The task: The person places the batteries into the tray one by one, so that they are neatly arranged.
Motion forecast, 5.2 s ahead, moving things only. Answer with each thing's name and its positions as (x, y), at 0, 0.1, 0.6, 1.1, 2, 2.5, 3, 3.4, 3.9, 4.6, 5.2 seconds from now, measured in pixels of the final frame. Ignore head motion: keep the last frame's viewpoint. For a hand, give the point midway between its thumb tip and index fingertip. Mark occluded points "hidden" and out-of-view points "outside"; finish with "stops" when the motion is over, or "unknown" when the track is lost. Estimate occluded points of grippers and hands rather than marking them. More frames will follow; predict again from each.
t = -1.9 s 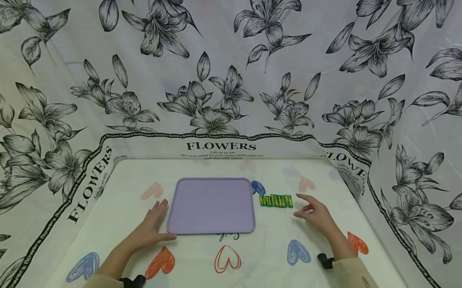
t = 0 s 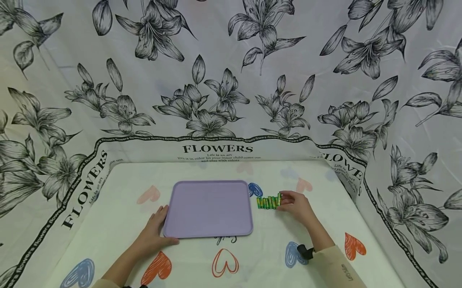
green and yellow battery: (279, 200) (276, 199) (264, 197) (249, 197) (219, 198) (201, 204) (192, 209) stops
right hand: (274, 201) (272, 201) (259, 199) (243, 200) (213, 201) (194, 207) (184, 213) (185, 213) (196, 198) (231, 192) (261, 191)

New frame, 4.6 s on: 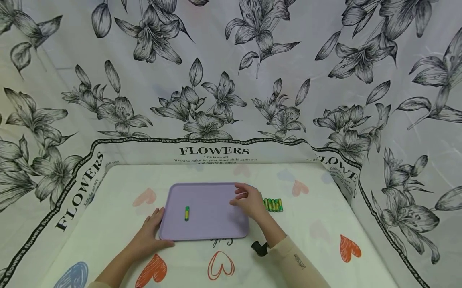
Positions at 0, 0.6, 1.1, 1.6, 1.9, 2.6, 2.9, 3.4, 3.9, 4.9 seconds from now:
green and yellow battery: (280, 205) (280, 205) (280, 205) (281, 205) (282, 204) (271, 198) (262, 197) (248, 196) (227, 197) (194, 207)
right hand: (227, 194) (257, 193) (276, 200) (275, 207) (278, 207) (267, 201) (257, 199) (242, 198) (220, 199) (187, 211)

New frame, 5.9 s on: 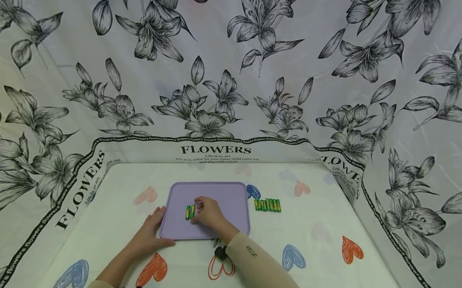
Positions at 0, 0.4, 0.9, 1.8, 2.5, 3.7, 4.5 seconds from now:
right hand: (186, 213) (194, 205) (202, 200) (225, 194) (248, 193) (273, 207) (272, 204)

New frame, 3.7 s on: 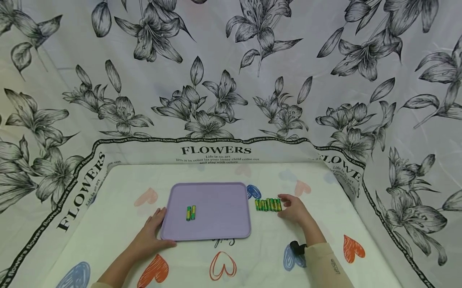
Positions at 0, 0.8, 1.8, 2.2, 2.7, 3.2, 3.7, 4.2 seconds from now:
green and yellow battery: (279, 205) (277, 201) (244, 194) (227, 198) (212, 201) (199, 206) (196, 211) (196, 212)
right hand: (274, 207) (273, 203) (238, 197) (220, 201) (205, 203) (192, 210) (189, 214) (194, 211)

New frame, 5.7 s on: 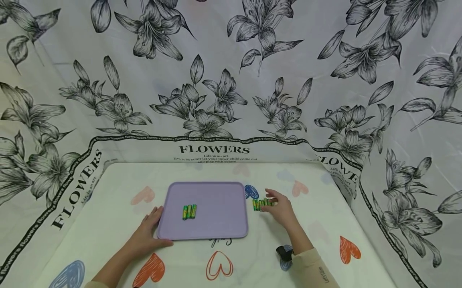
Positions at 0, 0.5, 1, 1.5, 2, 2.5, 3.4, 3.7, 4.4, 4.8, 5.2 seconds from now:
green and yellow battery: (273, 205) (273, 205) (275, 205) (270, 201) (252, 199) (234, 201) (203, 209) (199, 210) stops
right hand: (259, 199) (268, 204) (270, 208) (266, 202) (247, 201) (227, 203) (196, 212) (192, 214) (192, 213) (205, 200) (226, 198)

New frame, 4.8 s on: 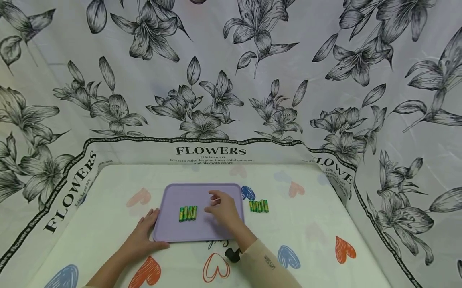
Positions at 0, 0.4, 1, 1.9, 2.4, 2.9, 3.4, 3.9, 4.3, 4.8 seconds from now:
green and yellow battery: (266, 206) (266, 206) (266, 206) (266, 206) (267, 203) (250, 199) (231, 200) (209, 205) (199, 210) (198, 212)
right hand: (201, 202) (222, 199) (253, 200) (261, 209) (261, 205) (245, 202) (225, 203) (202, 208) (192, 213) (191, 216)

